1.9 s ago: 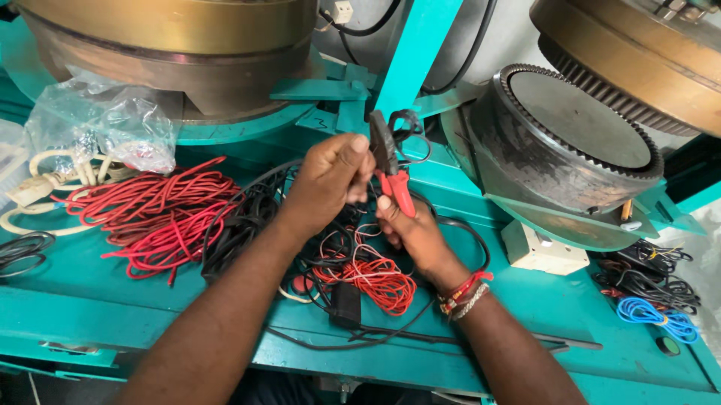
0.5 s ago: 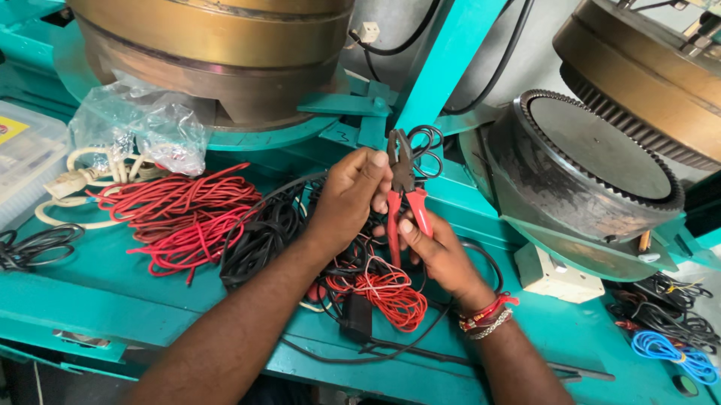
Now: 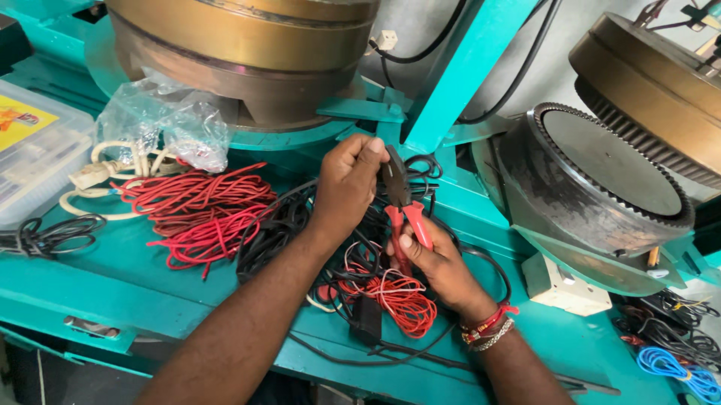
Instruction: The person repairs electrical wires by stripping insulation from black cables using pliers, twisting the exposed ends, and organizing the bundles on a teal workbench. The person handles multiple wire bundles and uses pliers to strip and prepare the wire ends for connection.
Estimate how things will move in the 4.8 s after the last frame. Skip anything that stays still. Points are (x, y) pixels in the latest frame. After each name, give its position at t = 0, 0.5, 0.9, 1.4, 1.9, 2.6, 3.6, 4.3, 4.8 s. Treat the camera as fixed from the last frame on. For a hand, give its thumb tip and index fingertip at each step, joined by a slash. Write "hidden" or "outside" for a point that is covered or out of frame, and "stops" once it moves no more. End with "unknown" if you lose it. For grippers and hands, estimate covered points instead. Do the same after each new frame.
red-handled pliers: (402, 207) (411, 199) (416, 207) (446, 201) (428, 256) stops
small coiled black cable bundle: (417, 180) (417, 180) (407, 183) (375, 132) (403, 164) (430, 205) (429, 205) (433, 214) (420, 234)
left hand: (378, 142)/(384, 162) (375, 136)/(372, 150) (396, 181)/(414, 165) (375, 155)/(369, 127) (399, 185)/(402, 156) (420, 219)/(427, 194) (423, 211)/(425, 197) (413, 212)/(419, 212) (409, 255)/(418, 240)
right hand: (402, 238)/(398, 243) (416, 234)/(410, 238) (422, 239)/(404, 243) (441, 226)/(442, 227) (451, 224)/(471, 182) (441, 215)/(459, 180) (428, 232)/(453, 178) (457, 219)/(454, 191) (448, 217)/(438, 231)

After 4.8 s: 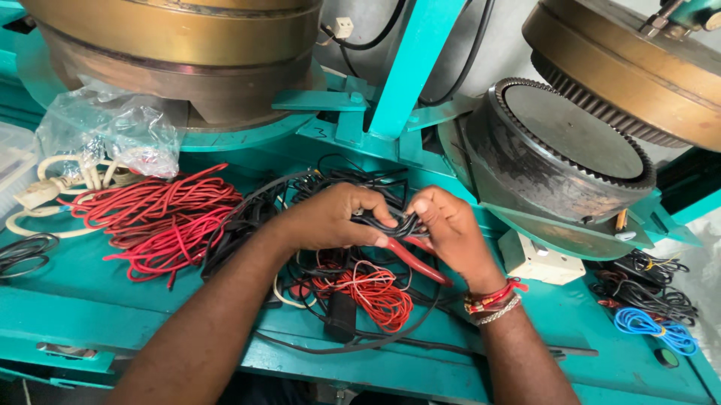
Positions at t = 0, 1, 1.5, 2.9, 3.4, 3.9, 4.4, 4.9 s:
small coiled black cable bundle: (391, 222) (400, 203) (469, 220) (670, 283) (660, 285) (652, 291) stops
left hand: (382, 244)/(390, 228) (352, 161)/(357, 175) (365, 188)/(361, 186) (656, 279)/(653, 272) (627, 285)/(620, 278) (610, 282)/(609, 282) (616, 297)/(614, 292) (619, 295)/(612, 294)
right hand: (418, 202)/(410, 217) (433, 203)/(432, 195) (509, 240)/(506, 212) (691, 291)/(699, 282) (698, 296)/(708, 273) (677, 295)/(696, 271) (676, 295)/(674, 279) (698, 299)/(691, 277)

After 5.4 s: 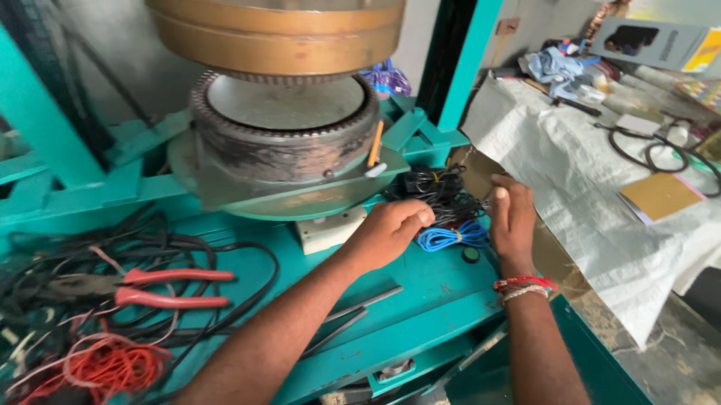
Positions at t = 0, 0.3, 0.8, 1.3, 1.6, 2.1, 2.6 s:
left hand: (424, 217)/(429, 219) (349, 187)/(369, 195) (241, 267)/(271, 264) (121, 238)/(142, 236) (55, 211)/(73, 205) outside/(8, 193) outside
right hand: (503, 189)/(496, 179) (503, 194)/(499, 182) (265, 260)/(260, 243) (256, 243)/(261, 244) (268, 247)/(276, 242) (249, 269)/(260, 239) (235, 308)/(233, 257)

